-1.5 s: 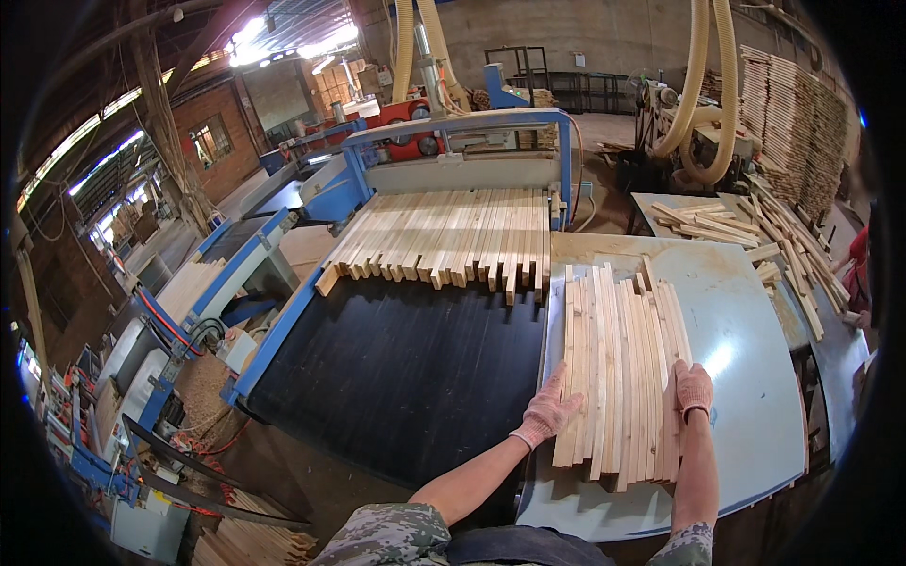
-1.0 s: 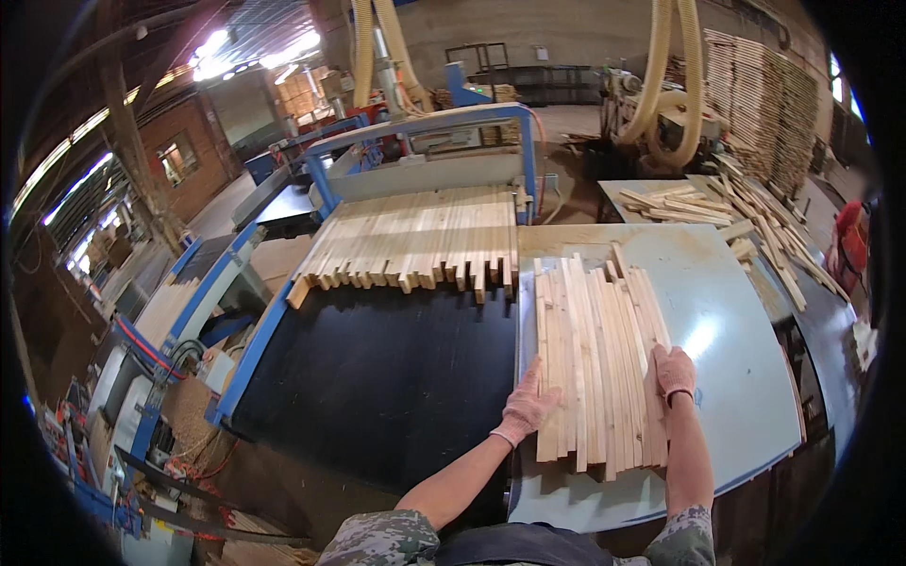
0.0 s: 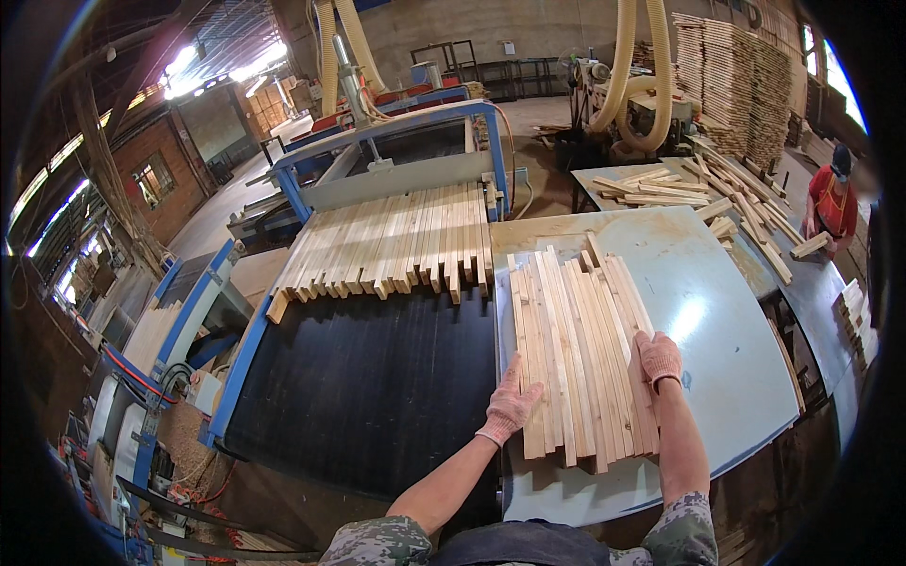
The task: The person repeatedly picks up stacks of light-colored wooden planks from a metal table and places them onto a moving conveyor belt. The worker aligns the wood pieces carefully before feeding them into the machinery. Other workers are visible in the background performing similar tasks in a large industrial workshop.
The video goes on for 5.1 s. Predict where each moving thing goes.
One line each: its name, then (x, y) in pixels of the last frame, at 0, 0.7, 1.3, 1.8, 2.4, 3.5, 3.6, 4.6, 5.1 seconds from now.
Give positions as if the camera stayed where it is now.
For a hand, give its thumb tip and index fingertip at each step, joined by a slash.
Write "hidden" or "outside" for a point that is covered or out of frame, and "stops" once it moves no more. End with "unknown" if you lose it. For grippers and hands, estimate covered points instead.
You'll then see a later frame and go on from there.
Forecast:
bundle of light wooden planks: (582, 357) (581, 354) (581, 356) (586, 351) (454, 377) (295, 349) stops
left hand: (541, 386)/(514, 354) (541, 386)/(514, 354) (541, 386)/(515, 354) (547, 386)/(520, 355) (421, 399)/(403, 369) (277, 360)/(269, 342) (284, 360)/(278, 340) (670, 538)/(666, 534) (734, 525)/(731, 521)
right hand: (643, 331)/(655, 345) (643, 332)/(655, 345) (643, 332)/(655, 344) (652, 342)/(658, 354) (521, 385)/(536, 392) (343, 470)/(355, 472) (357, 485)/(371, 488) outside outside

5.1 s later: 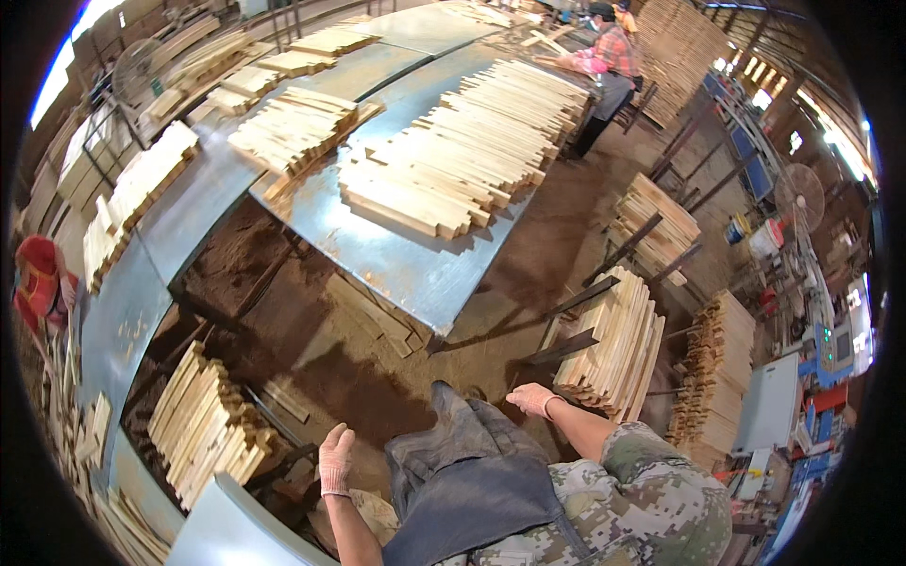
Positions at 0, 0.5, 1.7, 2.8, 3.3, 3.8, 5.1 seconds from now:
bundle of light wooden planks: (415, 188) (415, 188) (420, 183) (430, 225) (367, 317) outside hidden
left hand: (351, 432)/(346, 424) (392, 345)/(386, 347) (351, 251)/(332, 256) (378, 304)/(376, 301) (353, 447)/(323, 432) outside unknown
right hand: (508, 396)/(515, 406) (514, 247)/(525, 247) (495, 181)/(495, 178) (481, 227)/(477, 238) (429, 255)/(415, 256) (336, 490)/(320, 491) outside

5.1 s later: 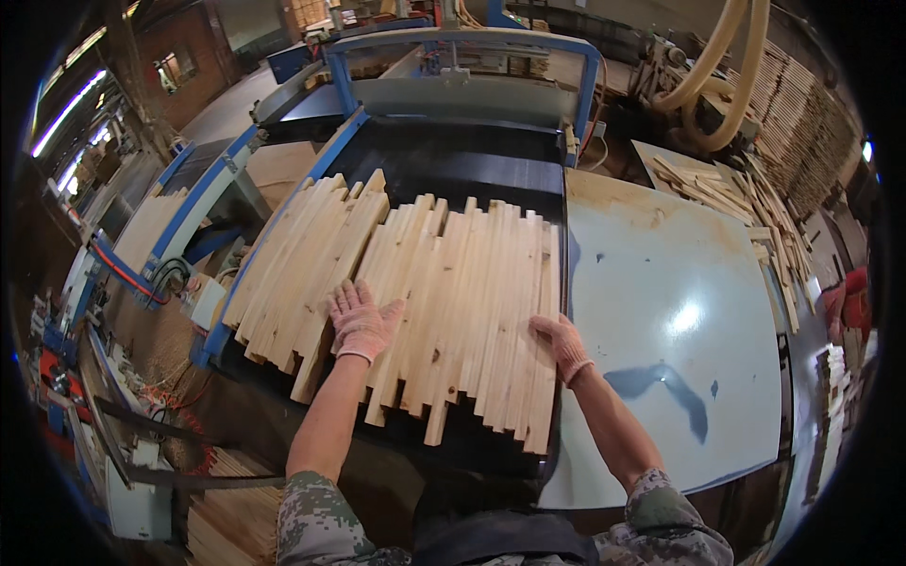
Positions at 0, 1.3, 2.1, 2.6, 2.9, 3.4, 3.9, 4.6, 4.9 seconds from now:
left hand: (397, 304)/(355, 280) (668, 558)/(668, 547) (749, 517)/(745, 508) (765, 512)/(759, 505) (785, 498)/(781, 489) (798, 473)/(791, 470) (811, 463)/(804, 459) (821, 436)/(818, 433) (821, 439)/(817, 440)
right hand: (535, 319)/(534, 316) outside outside outside (744, 543)/(739, 544) (769, 517)/(765, 519) (792, 508)/(784, 512) unknown

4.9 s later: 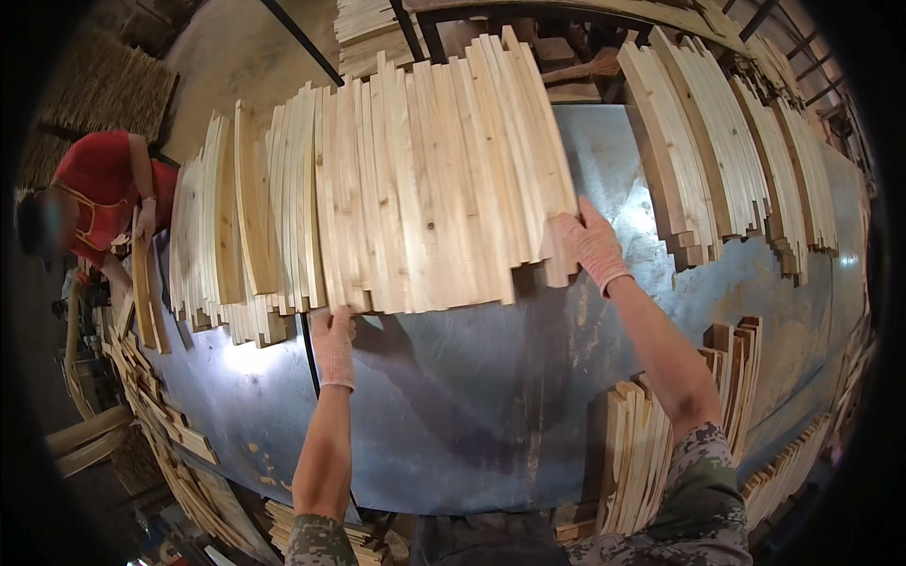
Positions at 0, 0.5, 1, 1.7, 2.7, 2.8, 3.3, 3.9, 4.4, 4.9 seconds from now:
bundle of light wooden planks: (442, 181) (451, 182) (456, 307) (456, 472) (470, 480) (470, 486) (384, 534) outside outside outside
left hand: (345, 307)/(349, 312) (380, 232)/(336, 234) (370, 360)/(351, 348) (364, 484)/(355, 479) (374, 485)/(382, 476) (376, 497)/(385, 488) (340, 565)/(343, 554) outside outside outside
right hand: (564, 214)/(583, 198) (559, 160)/(584, 164) (565, 329)/(587, 330) (540, 490)/(561, 472) (546, 493)/(548, 474) (547, 500)/(550, 480) (482, 538)/(476, 505) outside outside outside

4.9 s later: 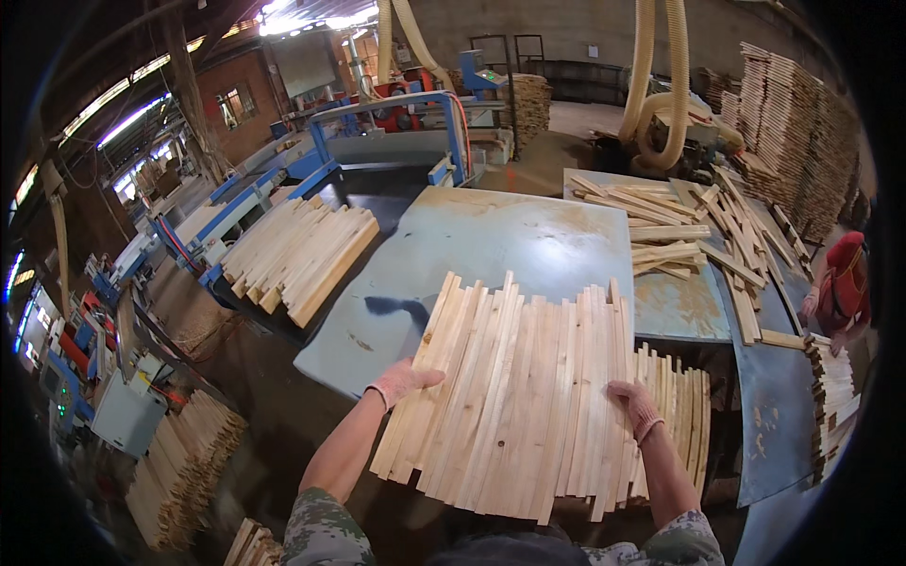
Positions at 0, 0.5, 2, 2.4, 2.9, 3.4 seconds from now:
bundle of light wooden planks: (512, 396) (490, 350) (508, 363) (507, 346) (520, 353) (520, 353)
left hand: (444, 378)/(435, 368) (420, 321)/(414, 317) (352, 278)/(343, 254) (270, 268)/(255, 254) (220, 257)/(206, 248) (210, 260)/(204, 250)
right hand: (614, 384)/(612, 381) (579, 331)/(578, 331) (540, 318)/(576, 308) (479, 308)/(508, 284) (425, 316)/(447, 290) (398, 320)/(422, 302)

